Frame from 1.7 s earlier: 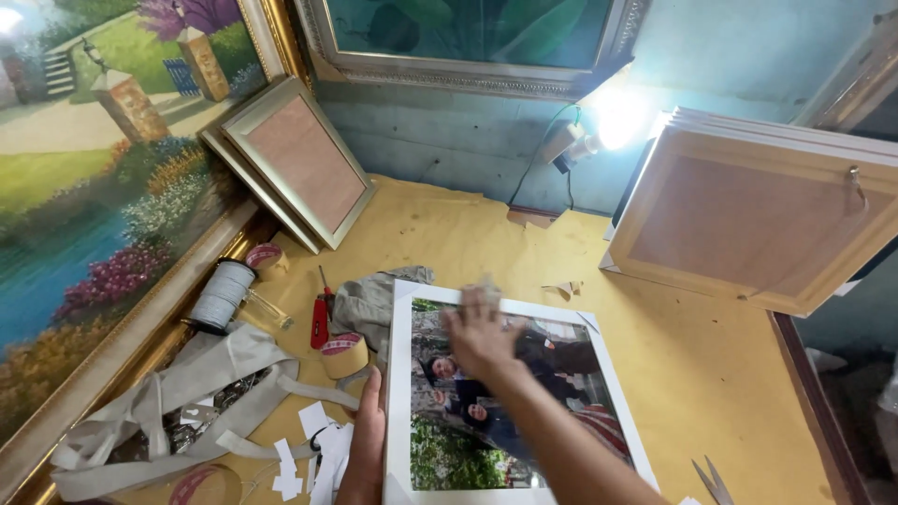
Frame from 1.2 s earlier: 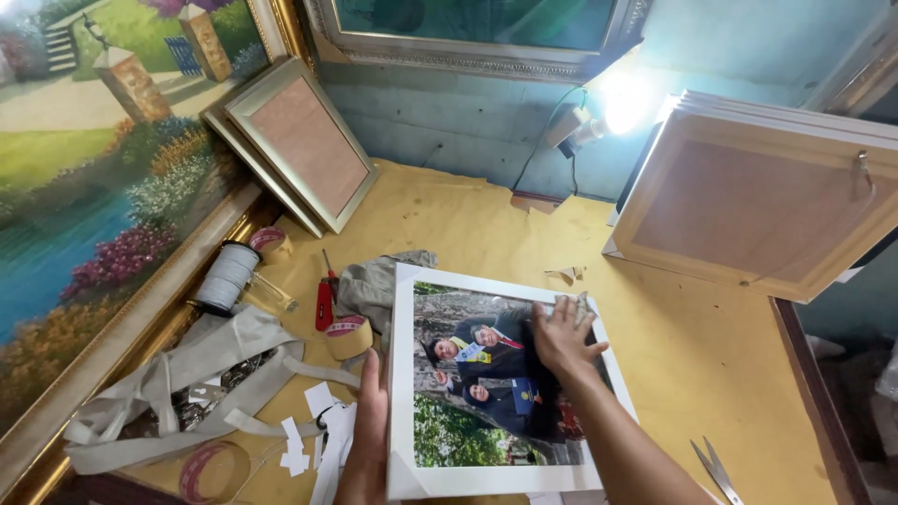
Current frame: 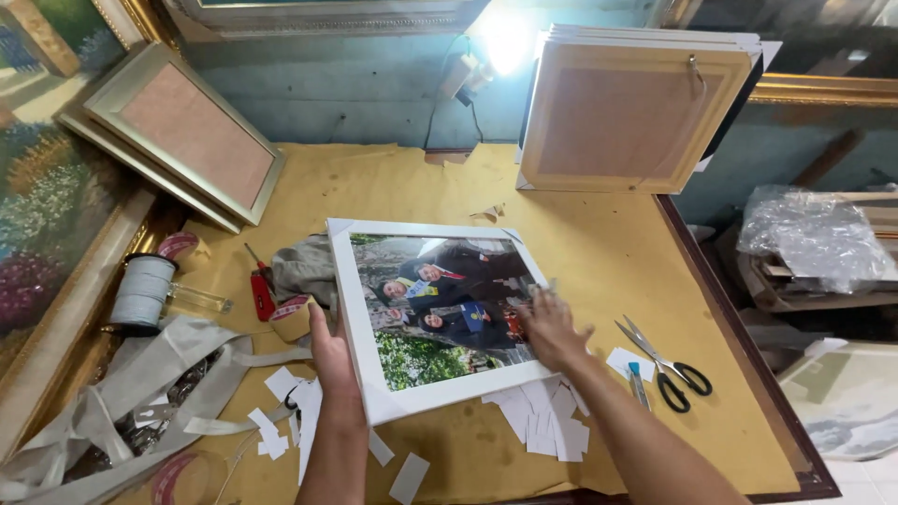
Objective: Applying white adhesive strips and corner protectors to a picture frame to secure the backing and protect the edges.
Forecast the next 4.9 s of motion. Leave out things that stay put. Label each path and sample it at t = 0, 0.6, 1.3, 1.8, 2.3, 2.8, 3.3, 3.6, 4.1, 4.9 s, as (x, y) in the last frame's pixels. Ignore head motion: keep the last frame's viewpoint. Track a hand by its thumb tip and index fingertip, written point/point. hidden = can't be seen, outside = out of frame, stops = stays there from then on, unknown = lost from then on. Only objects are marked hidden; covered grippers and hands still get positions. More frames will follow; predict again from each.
white picture frame with family photo: (442, 307) (447, 312) (445, 310) (451, 309) stops
small grey wiping rag: (532, 293) (530, 310) (563, 341) (492, 328) (412, 330) (487, 300) (534, 284) (387, 286) (522, 272) (468, 271)
left hand: (314, 310)/(350, 297) (319, 310)/(369, 306) (324, 308)/(364, 298) (331, 305)/(369, 300) (333, 312)/(366, 301) (331, 314)/(359, 304) (326, 307)/(361, 294) (323, 305)/(362, 288) (325, 301)/(361, 287) (317, 312)/(353, 300)
right hand: (513, 305)/(535, 289) (506, 325)/(522, 300) (571, 386)/(545, 335) (483, 367)/(479, 321) (374, 385)/(384, 329) (440, 317)/(463, 297) (507, 288)/(525, 271) (362, 333)/(374, 286) (472, 276)/(499, 261) (427, 294)/(454, 267)

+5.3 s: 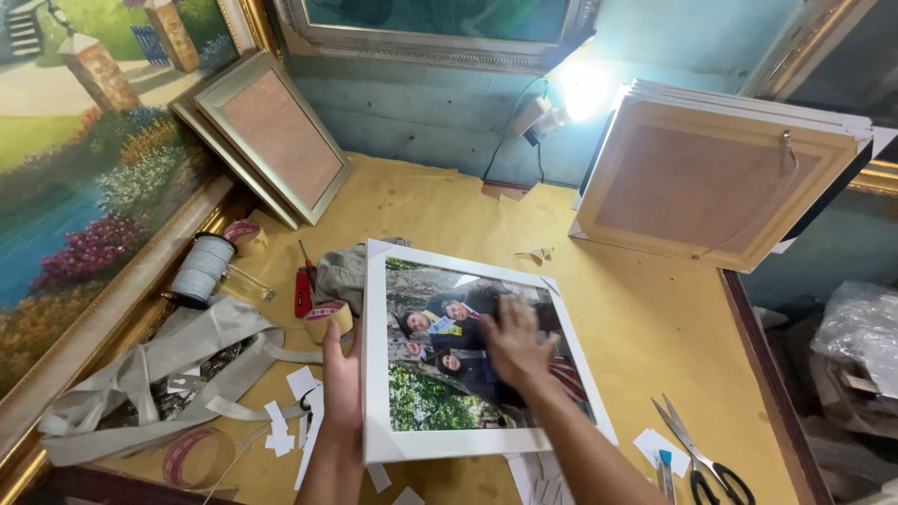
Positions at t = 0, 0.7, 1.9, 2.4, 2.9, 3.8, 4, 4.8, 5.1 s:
white picture frame with family photo: (477, 346) (484, 355) (471, 358) (471, 350) (465, 358) (452, 354) (448, 358) (471, 357) (479, 357)
small grey wiping rag: (516, 307) (405, 281) (533, 334) (420, 354) (521, 384) (459, 397) (579, 398) (561, 346) (415, 323)
left hand: (332, 322)/(382, 307) (337, 365)/(374, 321) (315, 338)/(364, 319) (328, 322)/(380, 305) (357, 324)/(382, 319) (352, 322)/(377, 316) (357, 321)/(374, 315) (343, 328)/(388, 326) (336, 333)/(391, 324)
right hand: (481, 318)/(505, 295) (353, 328)/(375, 288) (488, 357)/(511, 333) (379, 426)/(398, 363) (470, 422)/(500, 381) (455, 472)/(422, 398) (554, 439)/(550, 390) (518, 348)/(548, 339) (388, 361)/(407, 318)

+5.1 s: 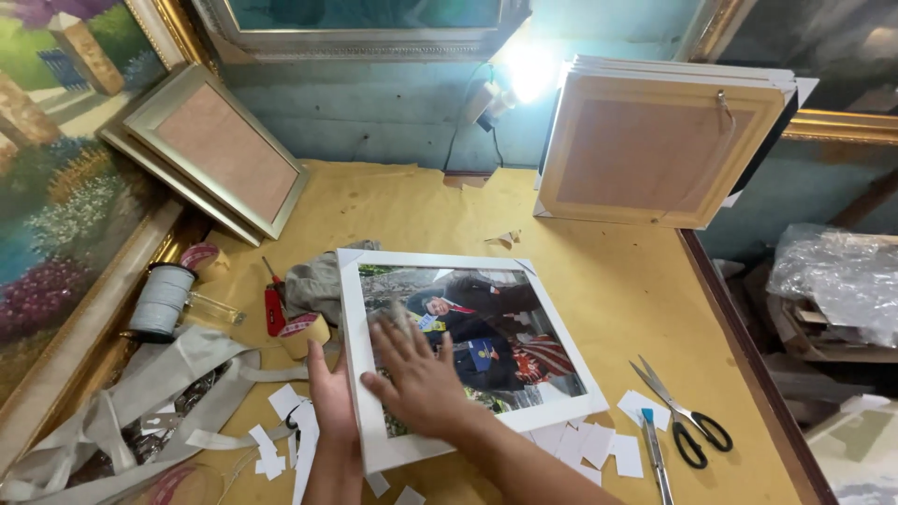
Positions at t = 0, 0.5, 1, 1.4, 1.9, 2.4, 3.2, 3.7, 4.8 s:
white picture frame with family photo: (460, 346) (463, 336) (455, 335) (456, 335) (452, 349) (438, 342) (424, 276) (548, 247) (467, 267)
small grey wiping rag: (394, 321) (496, 308) (499, 259) (365, 265) (491, 332) (623, 404) (583, 402) (583, 402) (610, 376)
left hand: (312, 345)/(368, 326) (315, 336)/(365, 326) (330, 335)/(361, 335) (304, 343)/(355, 317) (314, 344)/(368, 329) (374, 340)/(377, 329) (340, 290)/(351, 267) (419, 251)/(423, 227) (359, 289)/(360, 289)
right hand: (368, 365)/(383, 319) (455, 311)/(485, 290) (455, 263)/(479, 247) (330, 304)/(333, 267) (442, 365)/(460, 331) (592, 415)/(600, 396) (637, 367)/(636, 354) (682, 296)/(661, 313) (607, 370)/(584, 374)

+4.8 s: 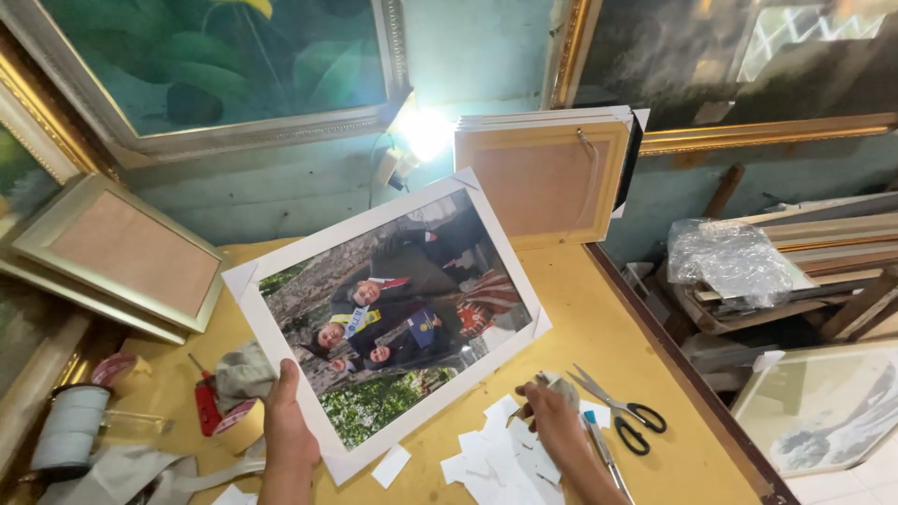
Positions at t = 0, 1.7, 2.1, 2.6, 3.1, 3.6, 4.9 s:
white picture frame with family photo: (393, 317) (553, 219) (543, 206) (538, 199) (544, 197) stops
small grey wiping rag: (556, 391) hidden hidden hidden hidden (564, 413) (564, 413)
left hand: (288, 360)/(293, 361) (483, 225)/(480, 218) (479, 205)/(470, 203) (488, 188)/(465, 178) (478, 236)/(445, 231) (421, 394)/(400, 369) (367, 417)/(356, 387)
right hand: (535, 383)/(520, 392) (681, 181)/(673, 189) (647, 172)/(649, 175) (626, 171)/(636, 172) (639, 184)/(642, 191) (513, 328)/(514, 319) (472, 396)/(481, 365)

